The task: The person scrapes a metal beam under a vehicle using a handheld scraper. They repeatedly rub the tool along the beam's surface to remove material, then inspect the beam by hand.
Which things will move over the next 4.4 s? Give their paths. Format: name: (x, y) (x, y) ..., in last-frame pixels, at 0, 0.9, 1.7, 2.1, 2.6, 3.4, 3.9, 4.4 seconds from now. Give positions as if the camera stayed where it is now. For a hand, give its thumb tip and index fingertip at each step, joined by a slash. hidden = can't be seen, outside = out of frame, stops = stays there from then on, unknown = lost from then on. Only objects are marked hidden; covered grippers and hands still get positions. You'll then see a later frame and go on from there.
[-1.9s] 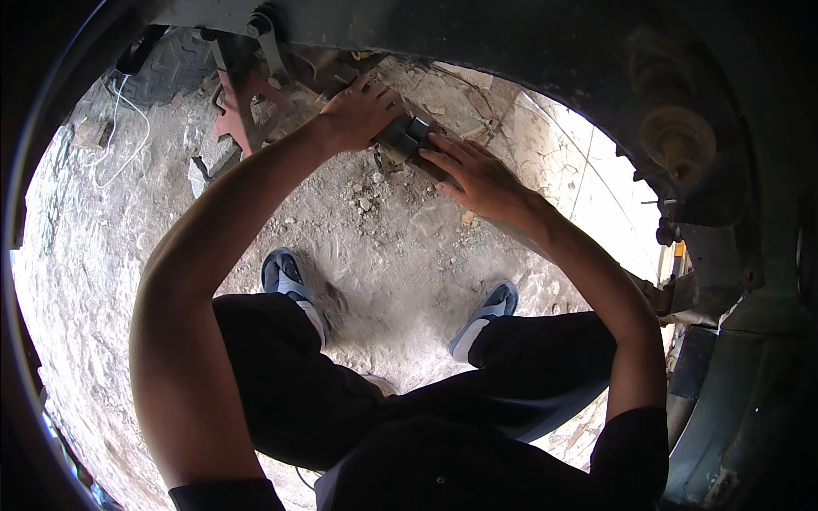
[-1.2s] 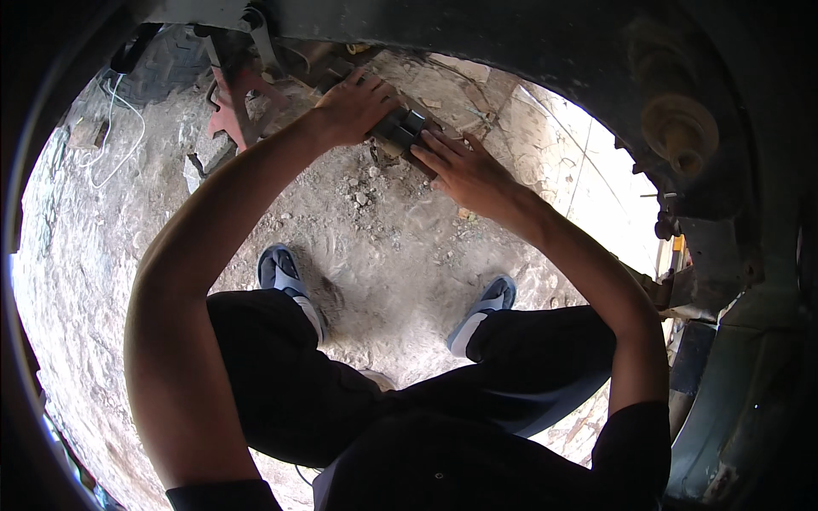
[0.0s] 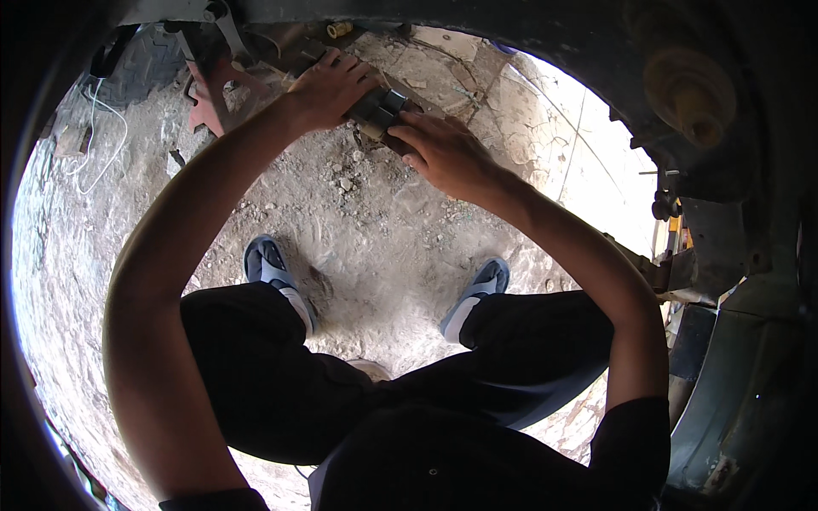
small dark brown abrasive scraper pad: (400, 144) (397, 150) (405, 148) (403, 150) (426, 136) (408, 141) (397, 145) (405, 141)
left hand: (344, 114)/(375, 79) (342, 114)/(377, 77) (345, 117)/(380, 78) (344, 117)/(379, 78) (346, 117)/(375, 80) (342, 114)/(377, 80) (353, 134)/(386, 71) (347, 147)/(370, 114)
right hand: (408, 158)/(394, 129) (411, 161)/(392, 133) (416, 164)/(403, 127) (413, 170)/(403, 136) (420, 163)/(416, 118) (405, 171)/(407, 126) stops

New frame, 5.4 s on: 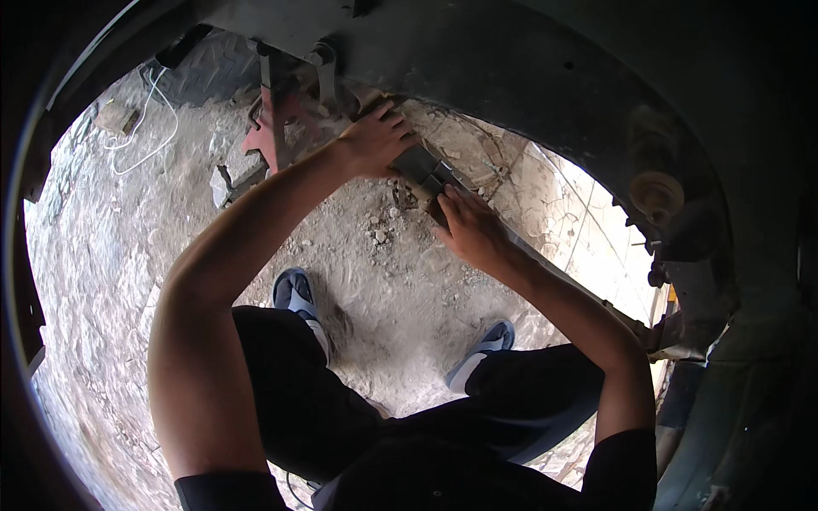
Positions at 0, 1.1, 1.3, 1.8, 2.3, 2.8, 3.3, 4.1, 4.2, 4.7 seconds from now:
small dark brown abrasive scraper pad: (437, 211) (436, 203) (445, 193) (440, 198) (443, 198) (439, 196) (440, 191) (442, 192) (449, 186) (439, 194)
left hand: (393, 180)/(417, 133) (390, 173)/(416, 128) (389, 170)/(419, 127) (392, 165)/(418, 127) (389, 167)/(420, 127) (389, 162)/(412, 124) stops
right hand: (435, 234)/(443, 196) (442, 221)/(442, 193) (447, 215)/(447, 185) (444, 220)/(449, 188) (438, 219)/(448, 188) (432, 226)/(447, 189) (431, 227)/(447, 186) (432, 228)/(449, 183) (435, 224)/(452, 179) (430, 228)/(447, 185)

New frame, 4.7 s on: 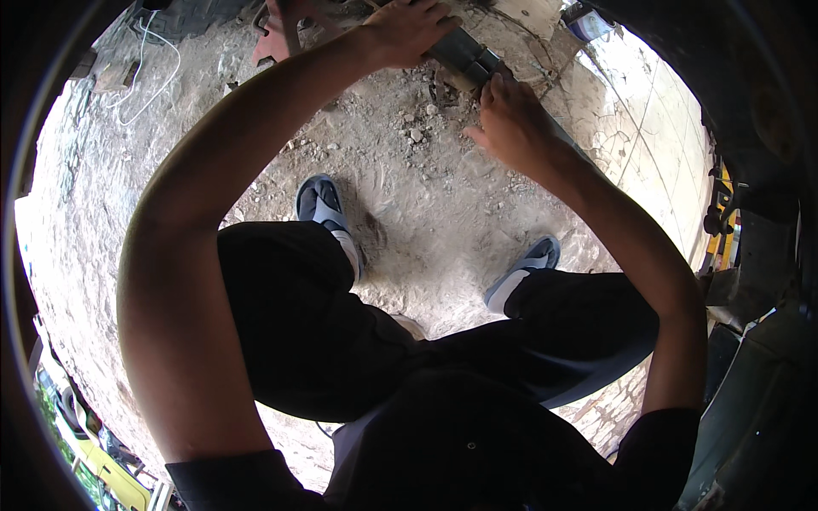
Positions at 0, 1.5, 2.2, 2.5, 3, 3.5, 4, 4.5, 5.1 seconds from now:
right hand: (476, 131)/(495, 83) (472, 140)/(495, 82) (487, 121)/(495, 84) (491, 121)/(498, 80) (484, 123)/(496, 75) (482, 130)/(493, 79) (478, 127)/(495, 76) (475, 136)/(489, 84) (472, 138)/(491, 84)

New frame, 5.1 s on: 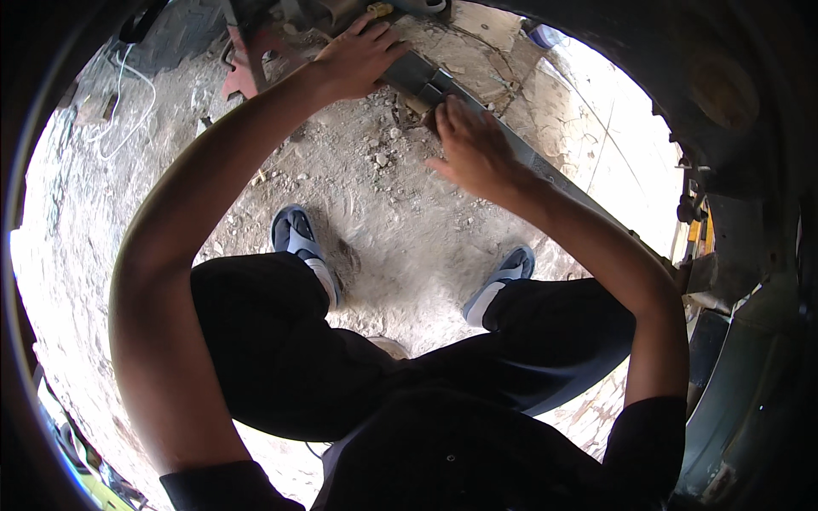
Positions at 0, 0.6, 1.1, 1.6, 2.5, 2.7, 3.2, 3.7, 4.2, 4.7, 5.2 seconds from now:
small dark brown abrasive scraper pad: (433, 120) (444, 117) (455, 107) (442, 119) (439, 119) (454, 104) (451, 103) (439, 109) (454, 105) (451, 102) (448, 100)
right hand: (433, 158)/(447, 103) (444, 151)/(452, 98) (446, 145)/(456, 90) (442, 158)/(449, 100) (440, 154)/(449, 97) (443, 146)/(455, 90) (443, 147)/(453, 90) (439, 151)/(450, 93) (447, 146)/(457, 87) stops

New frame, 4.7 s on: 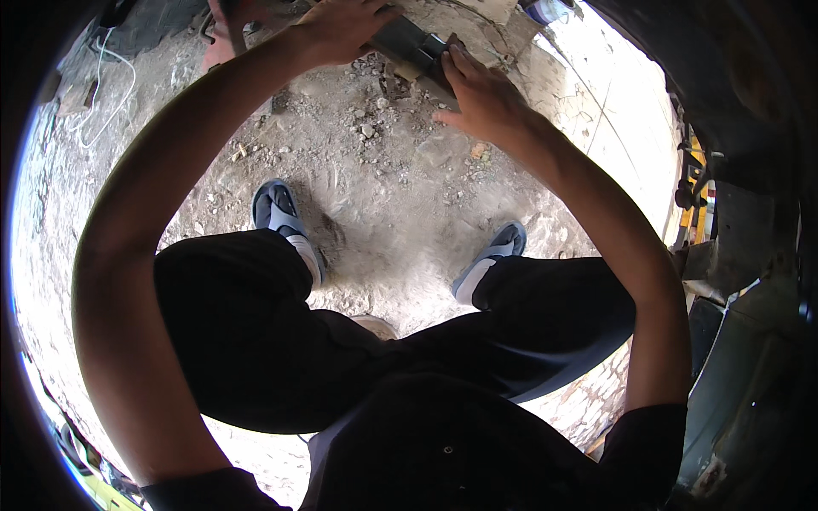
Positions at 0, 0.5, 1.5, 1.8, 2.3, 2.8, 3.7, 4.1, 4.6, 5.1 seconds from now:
small dark brown abrasive scraper pad: (442, 70) (438, 68) (433, 81) (438, 72) (406, 80) (425, 81) (432, 74) (424, 76) (429, 69) (423, 64)
right hand: (439, 116)/(449, 53) (440, 116)/(449, 57) (435, 97)/(440, 61) (446, 70)/(445, 61) (410, 105)/(404, 59) (422, 112)/(423, 49) (428, 111)/(435, 49) (421, 121)/(431, 54) (423, 110)/(433, 45) (423, 101)/(429, 38)

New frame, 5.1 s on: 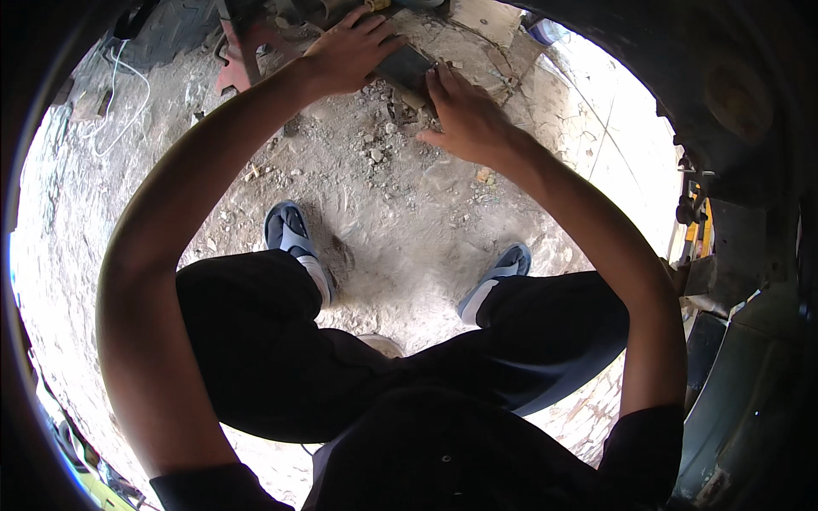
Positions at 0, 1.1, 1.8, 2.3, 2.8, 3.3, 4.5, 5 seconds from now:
small dark brown abrasive scraper pad: (428, 92) (424, 85) (410, 86) (413, 91) (408, 95) (407, 82) hidden (415, 82)
left hand: (371, 74)/(403, 35) (372, 71)/(398, 35) (380, 217)/(403, 190) (392, 200)/(382, 175) (365, 83)/(402, 37) (355, 80)/(392, 29) (375, 76)/(413, 24) (356, 67)/(412, 29)
right hand: (428, 128)/(433, 66) (429, 118)/(429, 64) (424, 88)/(421, 82) (423, 89)/(411, 85) (427, 103)/(408, 82) (423, 97)/(409, 77) (408, 102)/(421, 73) (405, 94)/(414, 71)

